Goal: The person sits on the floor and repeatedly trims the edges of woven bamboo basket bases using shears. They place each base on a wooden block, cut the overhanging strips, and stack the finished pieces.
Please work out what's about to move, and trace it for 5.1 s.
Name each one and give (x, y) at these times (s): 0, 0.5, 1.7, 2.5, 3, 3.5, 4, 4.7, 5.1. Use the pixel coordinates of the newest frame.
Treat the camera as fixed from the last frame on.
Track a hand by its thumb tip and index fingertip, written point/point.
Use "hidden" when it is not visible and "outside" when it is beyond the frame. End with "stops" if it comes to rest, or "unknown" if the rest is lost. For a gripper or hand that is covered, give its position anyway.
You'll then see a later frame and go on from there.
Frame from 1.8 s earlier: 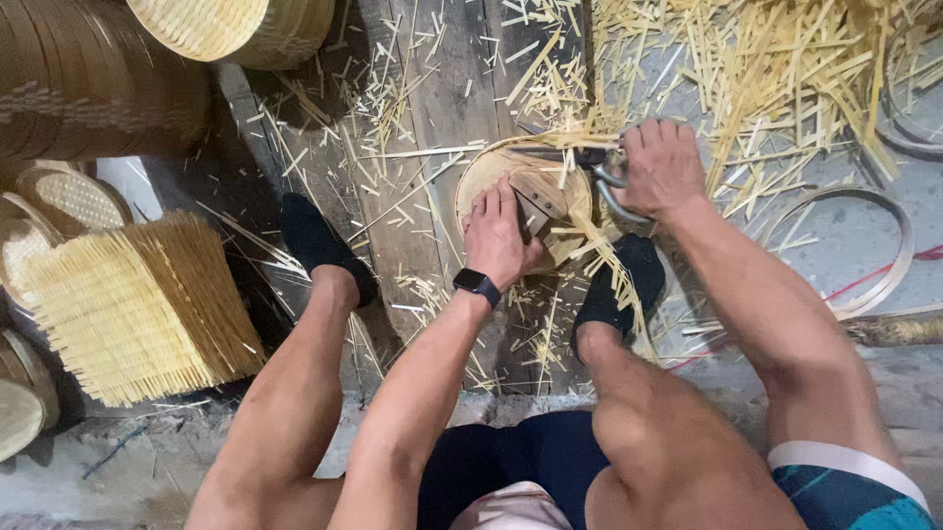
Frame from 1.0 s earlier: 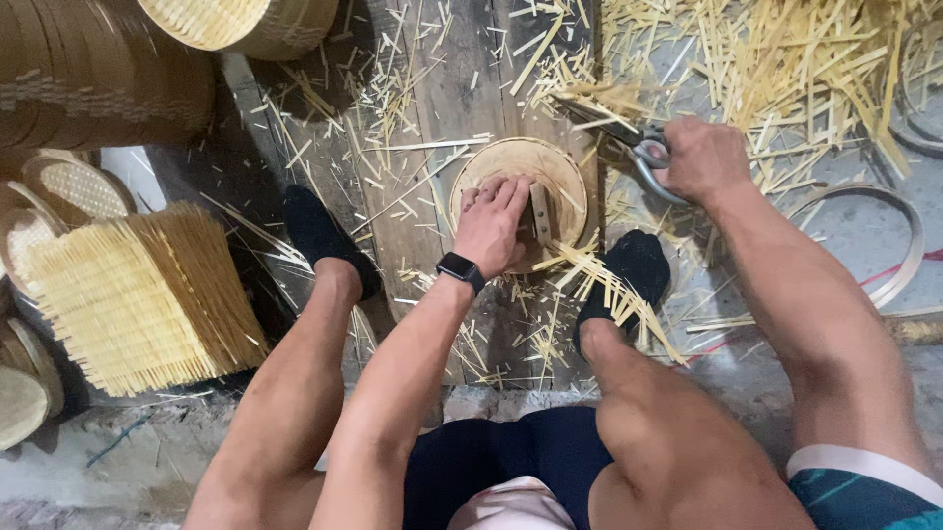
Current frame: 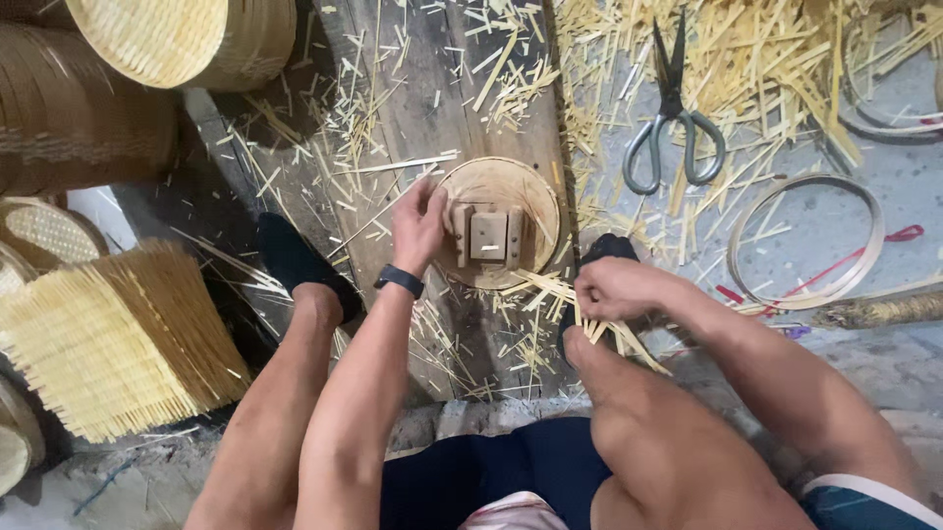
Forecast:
round wooden mold with block handle: (494, 224) (503, 225) (524, 199) (517, 193) (497, 199) (513, 191) (515, 209) (511, 197) (505, 190)
round woven bamboo tray: (495, 222) (503, 223) (527, 174) (509, 172) (495, 187) (509, 171) (510, 188) (510, 183) (503, 175)
left hand: (442, 191)/(429, 176) (452, 196)/(455, 191) (471, 195)/(482, 177) (493, 194)/(477, 162) (479, 200)/(474, 163) (487, 200)/(472, 151) (494, 205)/(485, 171) (479, 209)/(480, 185) (478, 190)/(478, 163)
right hand: (584, 315)/(589, 304) (628, 251)/(618, 247) (579, 180)/(578, 130) (532, 176)/(524, 152) (515, 208)/(501, 167) (537, 179)/(530, 153) (526, 203)/(517, 160) (528, 195)/(525, 148) (517, 180)/(520, 155)

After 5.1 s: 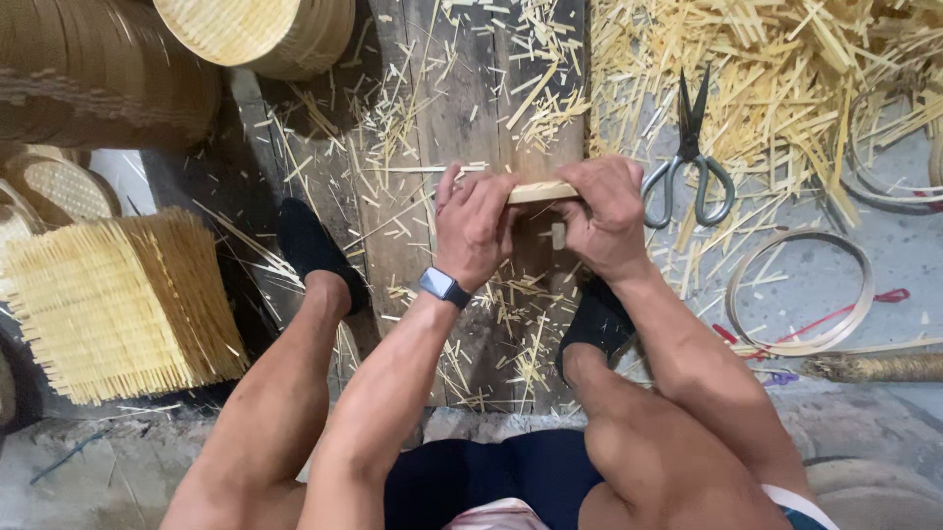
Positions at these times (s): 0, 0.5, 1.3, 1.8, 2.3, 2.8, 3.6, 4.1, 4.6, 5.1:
round wooden mold with block handle: (539, 206) (565, 201) (565, 177) hidden hidden hidden hidden (504, 174) (522, 220) (567, 237)
round woven bamboo tray: (539, 191) (566, 188) (565, 197) (520, 228) (524, 225) (518, 220) (517, 223) (501, 198) (486, 238) (479, 236)
left hand: (512, 204)/(517, 178) (515, 214)/(513, 190) (559, 207)/(528, 141) (510, 202)/(499, 166) (507, 219)/(476, 180) (506, 209)/(476, 171) (521, 213)/(470, 153) (418, 173)/(437, 166) (478, 210)/(446, 167) (446, 219)/(448, 211)
right hand: (552, 197)/(560, 175) (553, 219)/(643, 149) (570, 235)/(595, 184) (553, 202)/(566, 187) (522, 216)/(545, 158) (516, 208)/(543, 158) (537, 221)/(579, 174) (573, 235)/(578, 204) (547, 281)/(553, 244) (613, 239)/(576, 213)

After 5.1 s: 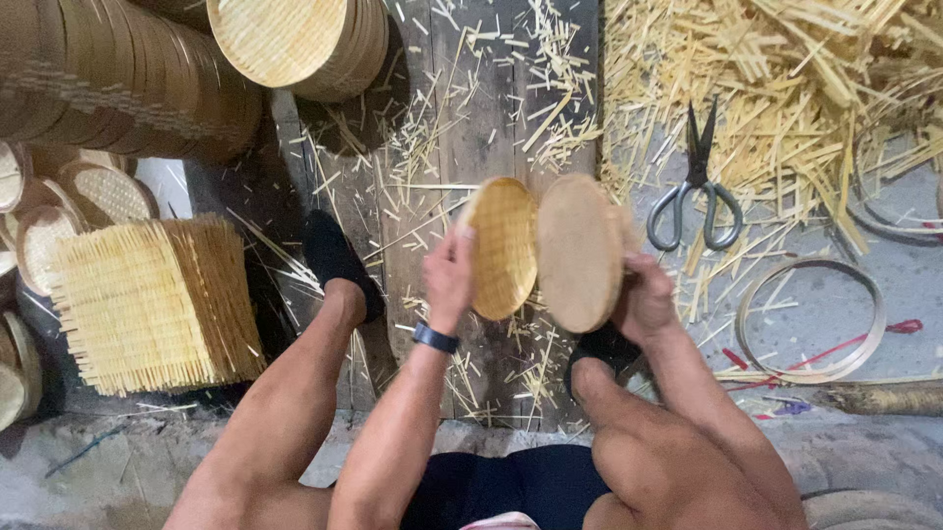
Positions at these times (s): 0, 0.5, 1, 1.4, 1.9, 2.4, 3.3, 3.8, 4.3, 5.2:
round wooden mold with block handle: (581, 253) (632, 247) (615, 267) (612, 269) (613, 278) (611, 277) (543, 235) (549, 218) (549, 218) hidden
round woven bamboo tray: (498, 247) (495, 229) (498, 230) (491, 235) (394, 50) (266, 14) (284, 47) stops
square woven bamboo mat: (130, 308) (130, 308) (130, 308) (130, 308) (130, 308) (130, 308) (130, 308) (118, 342) (114, 330) (518, 221)
left hand: (467, 231)/(467, 225) (445, 259)/(449, 259) (455, 261)/(452, 269) (457, 299)/(470, 275) (381, 131)/(393, 131) (305, 82)/(316, 76) (476, 215)/(482, 217) (226, 297)/(156, 294) (116, 314)/(129, 304) (496, 284)/(489, 264)
right hand: (627, 255)/(591, 231) (657, 268)/(651, 231) (641, 290)/(639, 247) (637, 289)/(635, 248) (632, 296)/(637, 251) (630, 293)/(635, 246) (589, 236)/(573, 226) (607, 279)/(602, 276) (610, 277)/(604, 274) (572, 235)/(582, 216)

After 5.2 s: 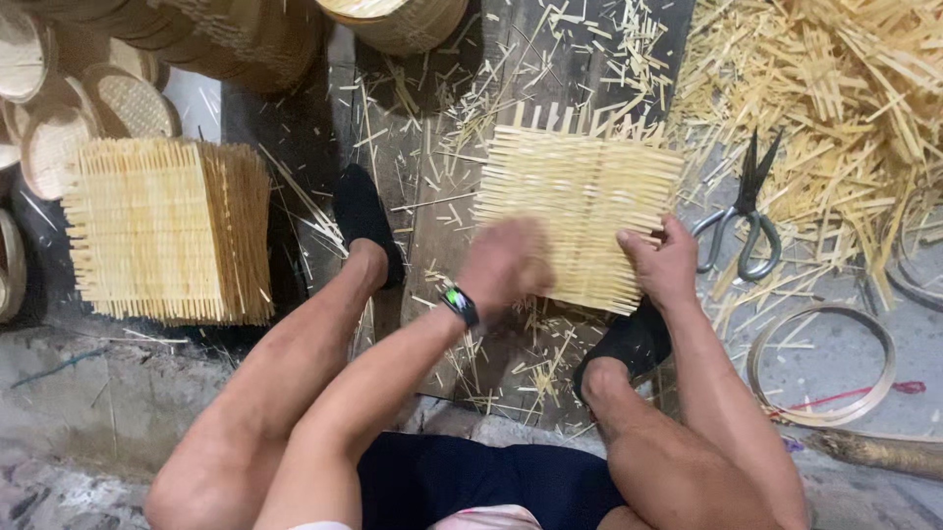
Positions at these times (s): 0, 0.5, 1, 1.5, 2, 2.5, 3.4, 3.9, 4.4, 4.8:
thin bamboo hoop: (822, 365) (822, 365) (822, 365) (871, 398) (854, 437) (638, 299) (573, 227) stops
left hand: (536, 271)/(532, 250) (492, 219)/(488, 208) (465, 194)/(449, 182) (402, 161)/(384, 147) (561, 184)/(565, 173) (526, 229)/(556, 232) (498, 197)/(495, 194) (503, 213)/(496, 200) (504, 220)/(496, 209) (506, 217)/(497, 210)
right hand: (621, 236)/(633, 220) (620, 238)/(641, 226) (777, 356)/(803, 358) (808, 407)/(818, 410) (897, 482)/(898, 465) (770, 306)/(765, 261) (656, 231)/(666, 222) (646, 225)/(654, 213) (648, 214)/(656, 211) (648, 218)/(657, 216)

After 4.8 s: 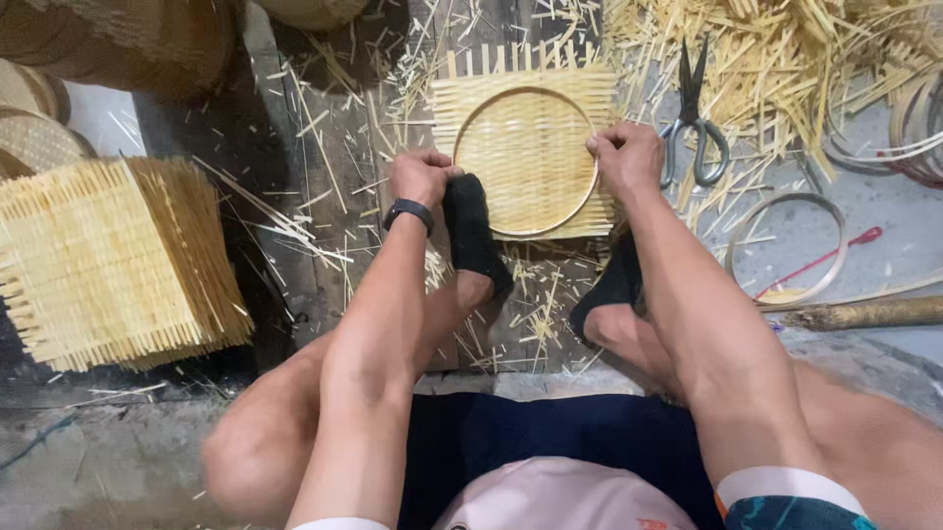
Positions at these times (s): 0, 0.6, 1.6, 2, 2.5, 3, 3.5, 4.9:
square woven bamboo mat: (525, 147) (525, 147) (521, 148) (521, 151) (522, 158) (510, 163) (508, 164) (534, 185)
thin bamboo hoop: (526, 160) (516, 169) (520, 154) (520, 158) (523, 160) (510, 167) (511, 168) (532, 181)
left hand: (455, 169)/(445, 162) (452, 163)/(446, 165) (510, 86)/(504, 89) (508, 85)/(495, 100) (466, 138)/(455, 138) (457, 143)/(459, 156) (453, 146)/(460, 155) (477, 231)/(484, 224)
right hand: (592, 140)/(599, 137) (579, 146)/(586, 138) (524, 82)/(530, 76) (528, 76)/(541, 97) (472, 102)/(507, 105) (461, 97)/(514, 112) (491, 75)/(509, 103) (562, 226)/(594, 154)

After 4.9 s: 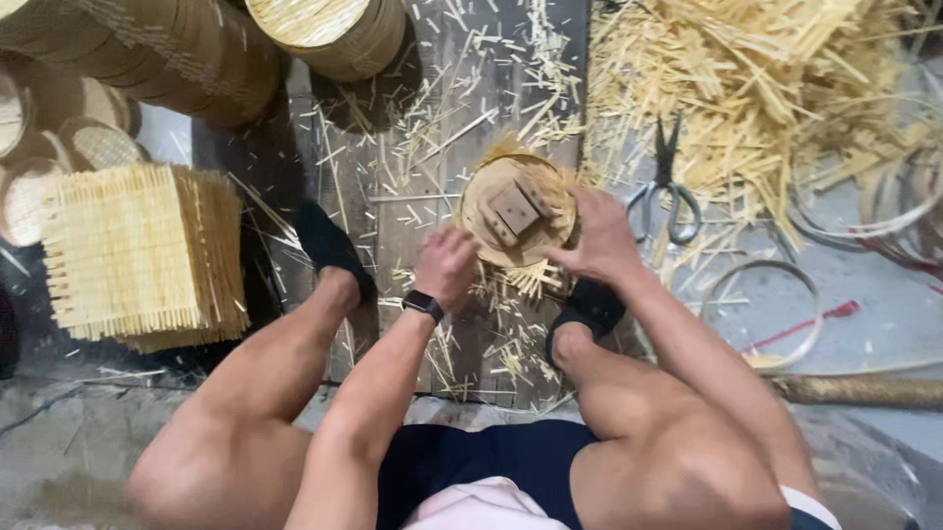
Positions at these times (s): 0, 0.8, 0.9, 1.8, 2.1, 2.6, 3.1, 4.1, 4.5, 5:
large metal shears: (663, 180) (663, 180) (663, 180) (664, 211) (593, 210) (585, 218) (595, 206) (615, 243) (608, 229) (605, 213)
round wooden mold with block handle: (516, 211) (512, 195) (522, 197) (504, 196) (508, 201) (511, 208) (518, 208) (519, 218) (529, 218) (533, 219)
left hand: (469, 252)/(474, 246) (465, 198)/(456, 188) (518, 217)/(487, 194) (531, 213)/(466, 179) (532, 218)/(482, 173) (528, 238)/(499, 174) (546, 238)/(509, 182) (532, 243)/(497, 185) (553, 248)/(500, 195) (538, 257)/(519, 187)
right hand: (543, 252)/(574, 190) (510, 209)/(535, 149) (574, 182)/(595, 157) (612, 236)/(617, 231) (577, 235)/(583, 248) (565, 245)/(574, 254) (603, 230)/(632, 211) (613, 263)/(642, 248) (620, 246)/(638, 241) (617, 233)/(637, 217)

